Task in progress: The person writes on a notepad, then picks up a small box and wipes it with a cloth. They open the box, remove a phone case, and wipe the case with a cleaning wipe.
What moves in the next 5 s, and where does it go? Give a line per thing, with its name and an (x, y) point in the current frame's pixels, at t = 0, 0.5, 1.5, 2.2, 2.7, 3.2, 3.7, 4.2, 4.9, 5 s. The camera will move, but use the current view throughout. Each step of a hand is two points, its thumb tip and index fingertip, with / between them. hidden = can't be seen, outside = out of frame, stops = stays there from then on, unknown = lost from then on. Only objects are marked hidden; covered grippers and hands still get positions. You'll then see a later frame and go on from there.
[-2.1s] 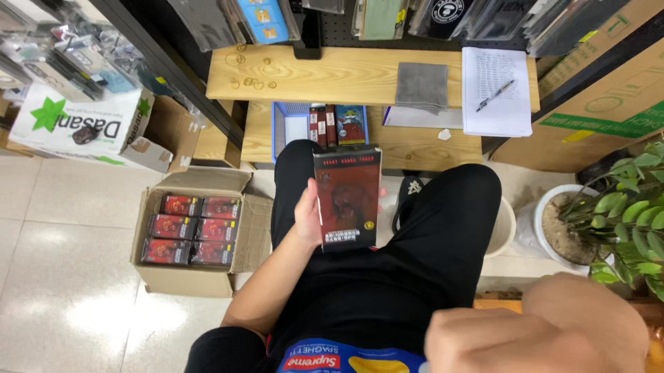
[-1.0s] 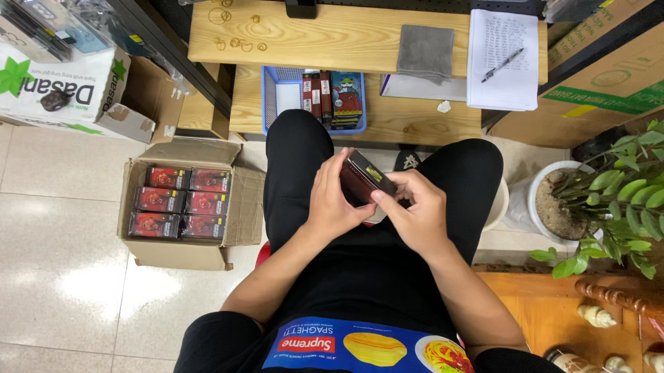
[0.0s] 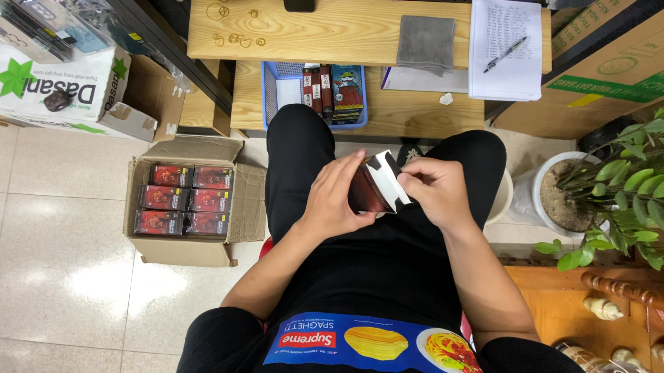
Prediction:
red and black product box: (373, 184) (372, 183) (357, 176) (360, 169) (339, 174) (369, 146) (377, 135) (343, 121) (352, 108) (368, 107)
stack of white sleeves: hidden hidden hidden hidden hidden hidden (394, 173) (400, 163) (446, 127) (450, 127)
left hand: (374, 210)/(364, 158) (378, 207)/(372, 174) (368, 185)/(332, 157) (360, 192)/(357, 147) (354, 202)/(383, 152) (351, 163)/(326, 122) (372, 139)/(361, 114) (309, 118)/(291, 107) (331, 138)/(325, 137) (345, 136)/(339, 134)
right hand: (402, 181)/(397, 188) (401, 177)/(399, 155) (374, 199)/(379, 189) (368, 188)/(376, 175) (374, 185)/(383, 162) (408, 154)/(401, 149) (418, 143)/(390, 141) (397, 159)/(401, 148) (467, 137)/(460, 143) (470, 138)/(461, 143)

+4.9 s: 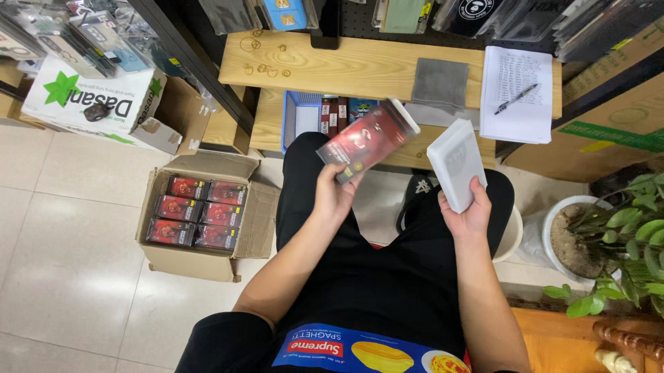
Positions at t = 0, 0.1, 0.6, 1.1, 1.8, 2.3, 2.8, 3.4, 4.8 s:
red and black product box: (368, 140) (384, 140) (360, 64) (366, 59) (367, 55) (367, 55) (367, 55) (367, 55) (362, 56)
stack of white sleeves: (458, 164) (460, 160) (452, 90) (425, 46) (430, 10) (413, 11) (428, 4) (427, 7) (407, 41)
gray cloth: (440, 84) (440, 84) (440, 84) (440, 84) (443, 79) (454, 71) stops
left hand: (346, 166)/(341, 164) (360, 165)/(355, 163) (365, 86)/(350, 93) (368, 86)/(339, 95) (413, 94)/(396, 52) (421, 75)/(381, 47) (428, 78)/(391, 36) (420, 85)/(389, 52) (374, 106)/(369, 78)
right hand: (477, 175)/(470, 180) (480, 177)/(471, 180) (465, 129)/(462, 137) (426, 85)/(435, 83) (436, 72)/(437, 66) (413, 98)/(424, 71) (415, 78)/(421, 66) (414, 78)/(417, 70) (407, 96)/(417, 95)

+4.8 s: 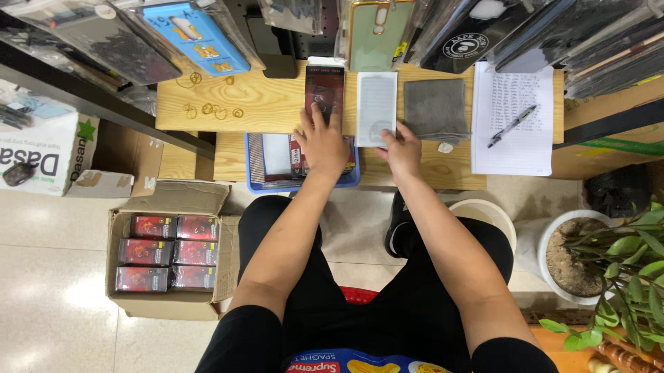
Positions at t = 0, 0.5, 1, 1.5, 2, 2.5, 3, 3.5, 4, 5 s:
stack of white sleeves: (376, 108) (381, 108) (393, 115) stops
single white sleeve: hidden (381, 106) (387, 111) (365, 140) (367, 138) (372, 144) (399, 180) (410, 197) (412, 203) (405, 211)
black screen protector: hidden hidden hidden hidden hidden (377, 79) (429, 135) (446, 143) (443, 149) (455, 159)
left hand: (345, 147)/(336, 115) (380, 167)/(375, 133) (381, 139)/(361, 114) (344, 130)/(392, 121) (330, 125)/(397, 131) (345, 136)/(403, 148) (392, 163)/(419, 180) (407, 173)/(437, 203) (408, 175)/(442, 198) (403, 183)/(443, 196)
right hand: (384, 134)/(395, 126) (384, 138)/(397, 141) (396, 137)/(396, 142) (379, 175)/(380, 180) (368, 177)/(368, 187) (374, 186)/(368, 185) (449, 141)/(441, 137) (459, 136)/(459, 140) (467, 142)/(439, 120) (524, 117)/(482, 117)

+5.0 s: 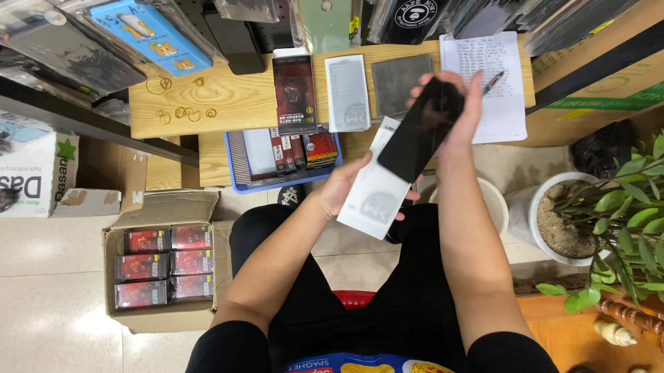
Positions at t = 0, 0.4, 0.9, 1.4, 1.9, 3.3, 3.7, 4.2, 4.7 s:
single white sleeve: (378, 186) (361, 175) (345, 160) (304, 133) (314, 140) (338, 157) (317, 144) (332, 172) (346, 169)
black screen protector: (420, 130) (376, 162) (363, 149) (327, 125) (337, 133) (360, 152) (340, 133) (352, 145) (364, 158)
left hand: (371, 158)/(414, 168) (358, 153)/(385, 158) (346, 139)/(373, 137) (305, 124)/(334, 116) (321, 120)/(349, 115) (342, 142)/(362, 143) (322, 125)/(346, 125) (326, 125)/(364, 128) (354, 144)/(383, 143)
right hand: (480, 78)/(439, 83) (401, 106)/(369, 114) (381, 140)/(371, 98) (330, 211)/(309, 179) (375, 142)/(375, 146) (382, 151)/(367, 111) (338, 215)/(318, 176) (350, 188)/(329, 152) (374, 168)/(365, 116)

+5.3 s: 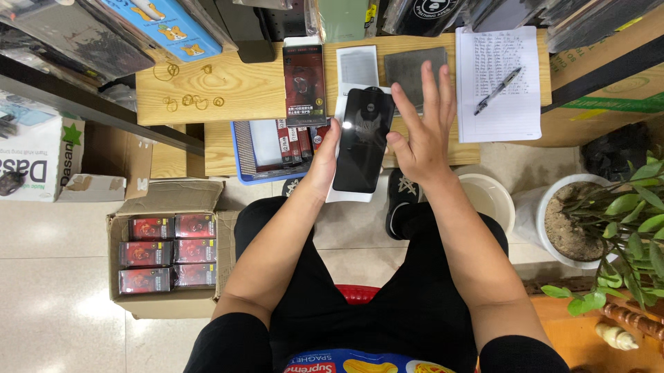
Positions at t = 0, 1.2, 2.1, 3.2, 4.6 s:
single white sleeve: (341, 153) (306, 123) (315, 133) (320, 131) (371, 138)
black screen protector: (363, 140) (324, 116) (321, 112) (331, 118) (386, 141)
left hand: (336, 124)/(373, 123) (298, 102)/(347, 101) (291, 102)/(336, 93) (310, 106)/(348, 98) (404, 184)/(380, 102)
right hand: (395, 140)/(394, 90) (361, 191)/(347, 138) (354, 203)/(332, 161) (348, 214)/(329, 175) (402, 130)/(405, 90)

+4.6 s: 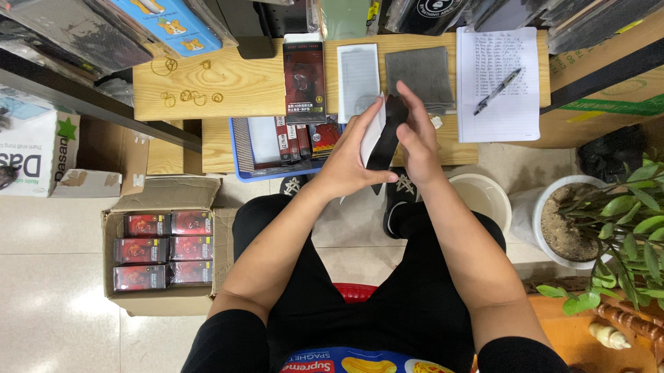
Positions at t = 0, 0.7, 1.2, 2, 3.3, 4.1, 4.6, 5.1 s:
single white sleeve: (371, 137) (350, 134) (352, 136) (351, 133) (350, 135) (351, 133) (347, 128) (362, 132)
left hand: (404, 183)/(381, 100) (359, 128)/(356, 106) (360, 129)/(359, 108) (355, 122)/(358, 105) (357, 123)/(355, 105) (360, 127)/(362, 111) (358, 130)/(355, 108) (379, 135)/(373, 103)
right hand: (403, 129)/(406, 89) (431, 117)/(390, 94) (433, 117)/(388, 94) (425, 111)/(384, 92) (428, 111)/(389, 92) (426, 110)/(382, 95) (433, 116)/(390, 95) (392, 125)/(397, 92)

